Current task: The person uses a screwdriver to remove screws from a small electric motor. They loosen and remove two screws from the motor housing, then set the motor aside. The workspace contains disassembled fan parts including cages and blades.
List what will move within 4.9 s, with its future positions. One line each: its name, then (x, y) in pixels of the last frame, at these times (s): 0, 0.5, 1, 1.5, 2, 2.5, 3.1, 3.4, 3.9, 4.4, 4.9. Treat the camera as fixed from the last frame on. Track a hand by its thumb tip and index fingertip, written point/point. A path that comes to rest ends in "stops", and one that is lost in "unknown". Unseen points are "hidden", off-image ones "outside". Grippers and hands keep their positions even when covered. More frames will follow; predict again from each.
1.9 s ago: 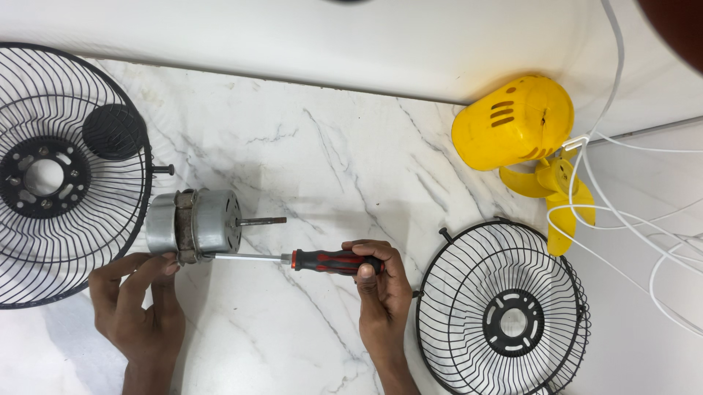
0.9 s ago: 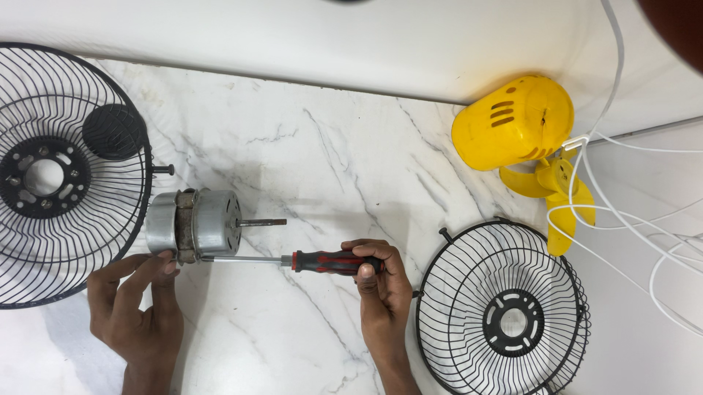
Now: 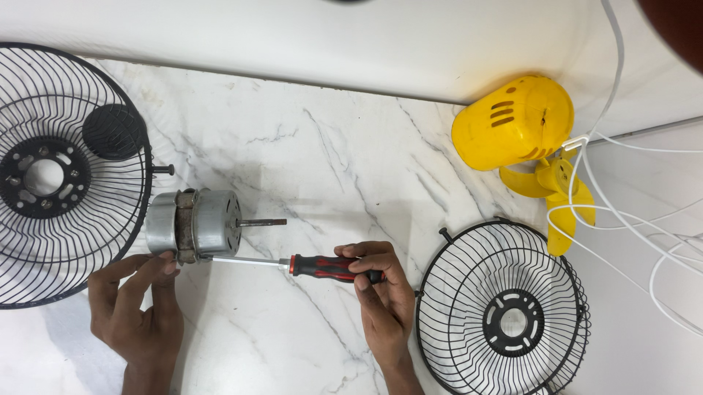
red and black screwdriver: (313, 266) (309, 287) (315, 261) (310, 266) (311, 267) (310, 269) (312, 267) (312, 268) (312, 270) (310, 275) (312, 269)
right hand: (360, 275)/(353, 264) (405, 270)/(365, 250) (354, 264)/(361, 245) (345, 279)/(356, 255) (351, 277)/(360, 247) (347, 280)/(350, 263) (340, 278)/(354, 249) (351, 270)/(355, 257) (342, 282)/(356, 261) (361, 267)/(355, 259) (350, 273)/(360, 255)

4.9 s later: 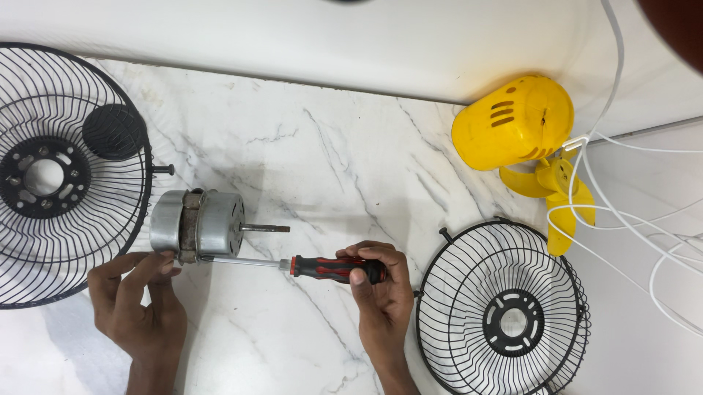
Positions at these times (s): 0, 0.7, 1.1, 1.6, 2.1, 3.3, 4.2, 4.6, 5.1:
red and black screwdriver: (312, 268) (311, 269) (310, 270) (335, 273) (313, 301) (321, 300) (407, 280) stops
small metal screw: (204, 259) (204, 259) (204, 259) (361, 284) stops
left hand: (162, 261)/(163, 256) (160, 263)/(163, 257) (160, 260)/(160, 258) (142, 270)/(131, 269) (153, 281)/(139, 274) (198, 271)/(207, 258) (346, 279)/(346, 266) (341, 283)/(353, 259) (306, 278)/(320, 258)
right hand: (350, 271)/(359, 254) (350, 275)/(357, 256) (341, 285)/(354, 269) (366, 277)/(391, 250) (335, 276)/(345, 248) (349, 270)/(353, 248) (463, 265)/(475, 242) stops

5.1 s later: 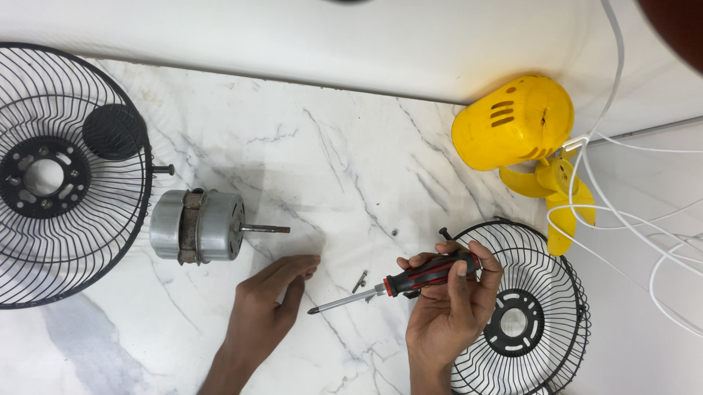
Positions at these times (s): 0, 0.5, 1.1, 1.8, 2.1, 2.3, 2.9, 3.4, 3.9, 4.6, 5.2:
red and black screwdriver: (404, 281) (401, 276) (350, 272) (354, 272) (355, 271) (357, 269) (353, 275) (358, 316) (322, 314) (321, 312) (324, 308)
electric motor with shaft: (192, 225) (192, 225) (193, 228) (205, 242) (206, 245) (202, 246) (200, 259) (233, 264) (251, 275) stops
silver motor end cover: (222, 226) (222, 226) (221, 223) (231, 230) (231, 230) (230, 230) (235, 249) (265, 253) (280, 253) stops
left hand: (300, 279)/(315, 259) (252, 270)/(256, 261) (228, 261)/(185, 220) (226, 275)/(185, 225) (230, 270)/(188, 223) (227, 272)/(180, 218) (205, 264)/(177, 230) (244, 277)/(205, 240) (278, 313)/(228, 234) (267, 311)/(229, 241) (261, 313)/(229, 247)
right hand: (464, 266)/(473, 245) (459, 266)/(469, 248) (399, 261)/(412, 252) (403, 260)/(414, 252) (404, 259)/(414, 252) (406, 258)/(416, 252) (401, 259)/(410, 251) (334, 276)/(336, 263) (285, 296)/(302, 264) (282, 304)/(305, 280) (285, 305)/(308, 278)

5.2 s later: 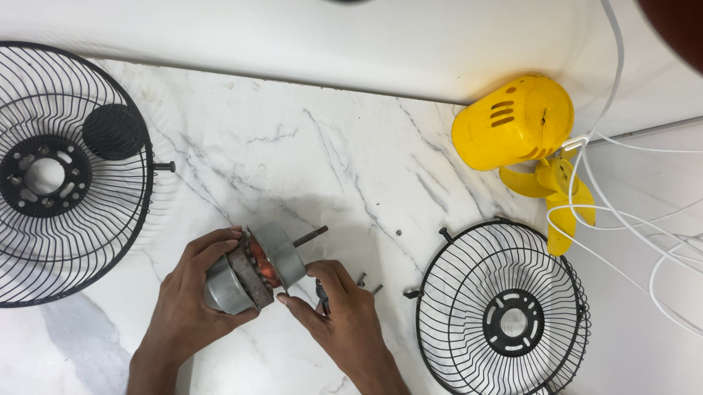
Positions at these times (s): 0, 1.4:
red and black screwdriver: (325, 304) (376, 266)
electric motor with shaft: (248, 274) (225, 277)
silver motor end cover: (280, 253) (369, 217)
left hand: (263, 308)/(231, 242) (256, 306)/(209, 238)
right hand: (286, 300)/(310, 275) (361, 262)/(374, 244)

